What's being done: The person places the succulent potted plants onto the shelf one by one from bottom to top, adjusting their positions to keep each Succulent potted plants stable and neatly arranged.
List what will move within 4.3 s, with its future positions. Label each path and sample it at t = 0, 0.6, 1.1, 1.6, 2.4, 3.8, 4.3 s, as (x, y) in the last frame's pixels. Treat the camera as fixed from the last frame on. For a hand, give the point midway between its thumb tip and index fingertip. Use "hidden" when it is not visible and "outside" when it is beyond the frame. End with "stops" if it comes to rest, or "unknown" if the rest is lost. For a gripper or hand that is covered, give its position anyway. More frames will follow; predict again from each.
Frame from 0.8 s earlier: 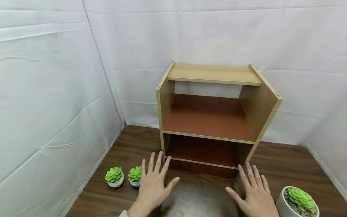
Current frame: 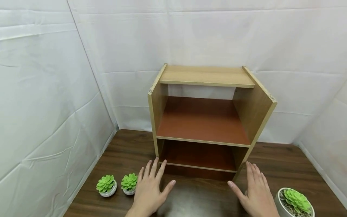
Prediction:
left hand: (172, 167) (168, 165) (157, 164) (149, 167) (123, 177) (107, 179) (111, 183)
right hand: (238, 168) (246, 142) (244, 133) stops

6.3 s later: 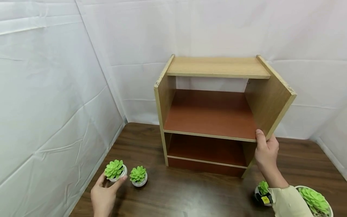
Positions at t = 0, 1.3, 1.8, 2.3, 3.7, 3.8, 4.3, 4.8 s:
small green succulent in white pot: (115, 171) (147, 167) (156, 166) (160, 164) (168, 162) (169, 162) (170, 161) (172, 159)
left hand: (122, 168) (153, 166) (160, 165) (165, 164) (171, 162) (172, 161) (173, 160) (176, 158)

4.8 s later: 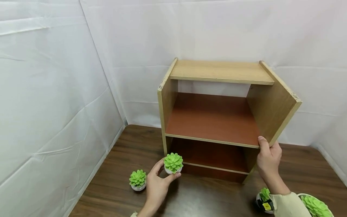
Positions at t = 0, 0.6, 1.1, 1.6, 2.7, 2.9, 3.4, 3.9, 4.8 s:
small green succulent in white pot: (173, 163) (176, 162) (179, 159) (180, 158) (182, 156) (182, 156) (183, 155) (184, 154) (187, 153)
left hand: (177, 162) (180, 162) (183, 159) (183, 157) (184, 156) (184, 156) (183, 154) (184, 153) (188, 153)

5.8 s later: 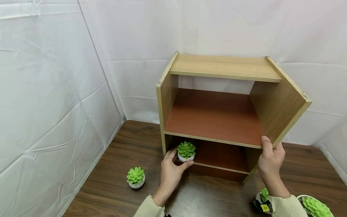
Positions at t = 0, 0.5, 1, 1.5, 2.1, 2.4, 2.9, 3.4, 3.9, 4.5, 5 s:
left hand: (188, 152) (186, 152) (184, 153) (181, 157) (177, 158) (175, 160) (167, 160) (161, 160) (150, 163) (142, 165) (139, 167)

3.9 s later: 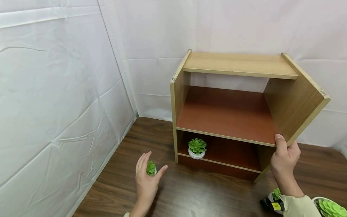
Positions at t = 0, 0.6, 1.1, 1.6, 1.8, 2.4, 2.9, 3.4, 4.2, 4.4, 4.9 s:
left hand: (162, 157) (153, 159) (151, 161) (150, 165) (151, 165) (151, 166) (152, 168) (152, 168) (153, 167) (155, 167) (158, 167)

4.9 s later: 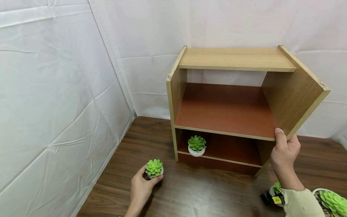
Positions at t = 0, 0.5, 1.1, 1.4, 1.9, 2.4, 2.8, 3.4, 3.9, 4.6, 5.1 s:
small green succulent in white pot: (155, 169) (160, 169) (167, 169) (174, 171) (179, 172) (187, 173) (190, 172) (194, 173) (198, 174) (204, 172) (209, 171)
left hand: (158, 166) (163, 167) (172, 167) (178, 169) (184, 170) (190, 171) (193, 170) (197, 171) (201, 172) (208, 171) (212, 170)

